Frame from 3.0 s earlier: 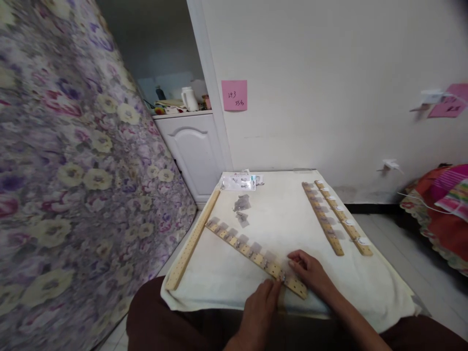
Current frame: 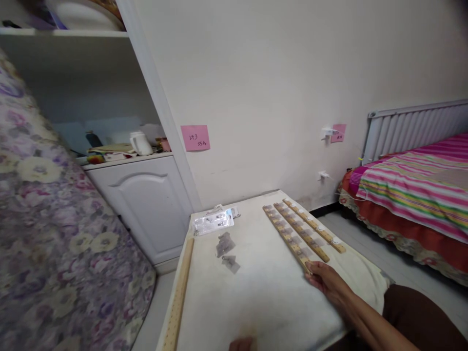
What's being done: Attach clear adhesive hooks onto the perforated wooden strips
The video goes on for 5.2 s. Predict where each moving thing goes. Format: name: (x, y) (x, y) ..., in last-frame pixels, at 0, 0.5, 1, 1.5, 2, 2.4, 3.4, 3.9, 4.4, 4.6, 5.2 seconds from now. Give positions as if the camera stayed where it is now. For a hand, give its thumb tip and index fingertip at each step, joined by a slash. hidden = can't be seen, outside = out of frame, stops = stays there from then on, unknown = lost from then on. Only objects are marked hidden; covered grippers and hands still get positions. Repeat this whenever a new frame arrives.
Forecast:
perforated wooden strip: (181, 291) (181, 291) (181, 291) (181, 291) (181, 301) (249, 291) (282, 320) (282, 319) (268, 326) stops
clear adhesive hook: (302, 255) (306, 255) (308, 256) (311, 261) stops
right hand: (305, 263)/(310, 266) (312, 270)/(314, 266) (314, 271)/(317, 268) (324, 277)/(326, 273) (325, 282)/(322, 275) (331, 278)/(324, 270) (341, 288)/(338, 284) (343, 290)/(341, 285) (267, 276)/(266, 278) (241, 275)/(243, 274) (238, 277)/(238, 275)

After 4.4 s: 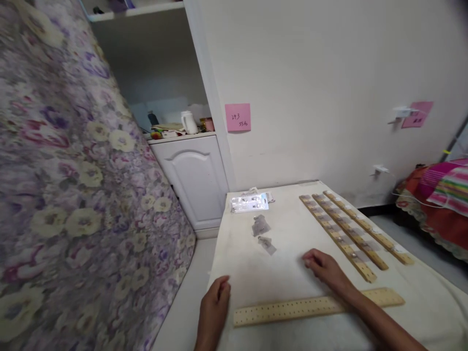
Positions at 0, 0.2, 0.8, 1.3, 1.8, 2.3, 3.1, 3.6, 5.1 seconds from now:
clear adhesive hook: (271, 249) (271, 250) (268, 253) (241, 294) (243, 298) (239, 317) (243, 318) (243, 317) (239, 266)
left hand: (229, 284)/(229, 279) (229, 287)/(230, 281) (230, 288)/(232, 281) (234, 292)/(237, 294) (235, 297)/(235, 305) (232, 331)/(236, 330) (241, 331)/(245, 329) (241, 331)/(246, 332) (220, 307)/(219, 298)
right hand: (307, 260)/(306, 262) (277, 253)/(278, 252) (274, 254)/(274, 252) (251, 286)/(250, 285) (249, 286)/(250, 287) (243, 300)/(242, 306) (243, 301)/(240, 305) (245, 315)/(239, 305) (296, 296)/(293, 290)

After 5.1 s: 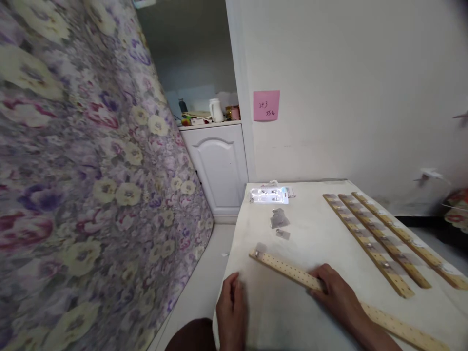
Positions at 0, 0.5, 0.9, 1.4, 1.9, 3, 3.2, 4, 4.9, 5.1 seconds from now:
perforated wooden strip: (344, 302) (314, 276) (304, 270) stops
clear adhesive hook: (283, 234) (283, 234) (281, 231) (281, 232) (273, 241) (265, 252) (266, 252) (267, 252) stops
left hand: (240, 284)/(238, 276) (239, 241)/(240, 238) (245, 250)/(248, 252) (248, 250)/(251, 252) (254, 261)/(258, 264) (262, 263)/(265, 262) stops
right hand: (314, 290)/(312, 283) (299, 270)/(298, 266) (285, 233)/(286, 230) (289, 235)/(288, 234) (276, 235)/(277, 239) (271, 248)/(267, 246) (271, 248)/(267, 246) (271, 248)/(267, 246) (270, 253)/(266, 242) (274, 240)/(273, 238)

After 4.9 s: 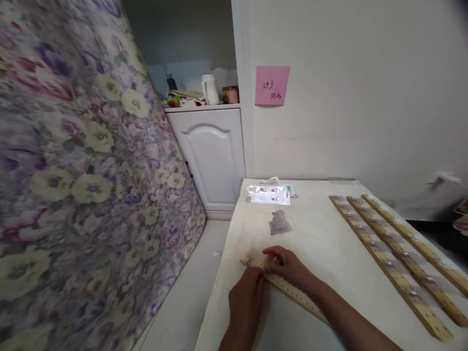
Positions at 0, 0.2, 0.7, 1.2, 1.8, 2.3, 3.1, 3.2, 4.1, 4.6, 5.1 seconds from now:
perforated wooden strip: (318, 312) (318, 312) (318, 312) (318, 312) (318, 312) (318, 312) (318, 312) (318, 312) (318, 312) (335, 324) (302, 293)
clear adhesive hook: (252, 255) (252, 255) (252, 255) (252, 255) (252, 255) (252, 255) (252, 255) (252, 255) (252, 255) (251, 254) (242, 231)
clear adhesive hook: (265, 264) (269, 265) (269, 265) (269, 265) (269, 265) (269, 265) (269, 265) (269, 265) (269, 265) (268, 265) (254, 241)
clear adhesive hook: hidden hidden (274, 222) (292, 263) (286, 274) (287, 275) (289, 279) (289, 278) (288, 279) (286, 277) (266, 253)
left hand: (259, 279)/(264, 277) (258, 280)/(263, 279) (255, 280)/(260, 284) (262, 287)/(268, 290) (274, 298)/(278, 303) (276, 296)/(282, 300) (275, 305)/(286, 288) (275, 305)/(285, 287) (273, 307)/(285, 288) (268, 300)/(276, 300) (270, 299)/(277, 305)
right hand: (269, 270)/(264, 255) (274, 254)/(272, 250) (275, 222)/(277, 225) (296, 259)/(293, 254) (290, 271)/(292, 270) (292, 272)/(292, 270) (290, 276)/(292, 271) (289, 279)/(292, 271) (297, 271)/(295, 268) (326, 322)/(325, 316) (292, 290)/(294, 285)

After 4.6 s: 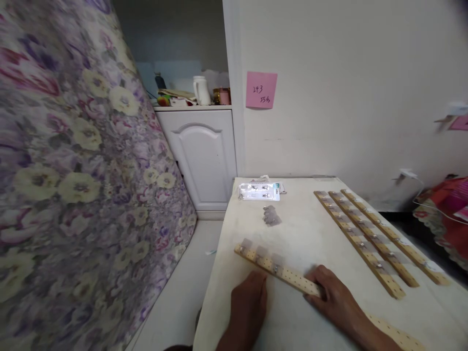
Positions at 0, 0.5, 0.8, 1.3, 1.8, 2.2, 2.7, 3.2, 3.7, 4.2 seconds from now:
perforated wooden strip: (318, 292) (291, 273) stops
clear adhesive hook: (245, 245) (236, 225) stops
clear adhesive hook: (260, 253) (247, 234) stops
clear adhesive hook: (277, 262) (259, 243) stops
clear adhesive hook: hidden hidden (272, 220) (271, 220) (271, 220) (280, 226) (284, 233) (275, 248) stops
clear adhesive hook: hidden hidden hidden hidden (270, 219) (278, 224) (284, 226) stops
left hand: (262, 281)/(269, 282) (263, 281)/(270, 286) (262, 279)/(269, 284) (264, 279)/(269, 282) (264, 277)/(269, 283) (264, 277)/(269, 282) (264, 277)/(270, 283) (263, 281)/(268, 264) stops
right hand: (311, 295)/(310, 290) (283, 272)/(284, 268) (282, 245)/(282, 248) (279, 221)/(279, 222) (278, 223)/(280, 224) (288, 227)/(290, 229) (290, 232)/(293, 234) (278, 246)/(278, 246) stops

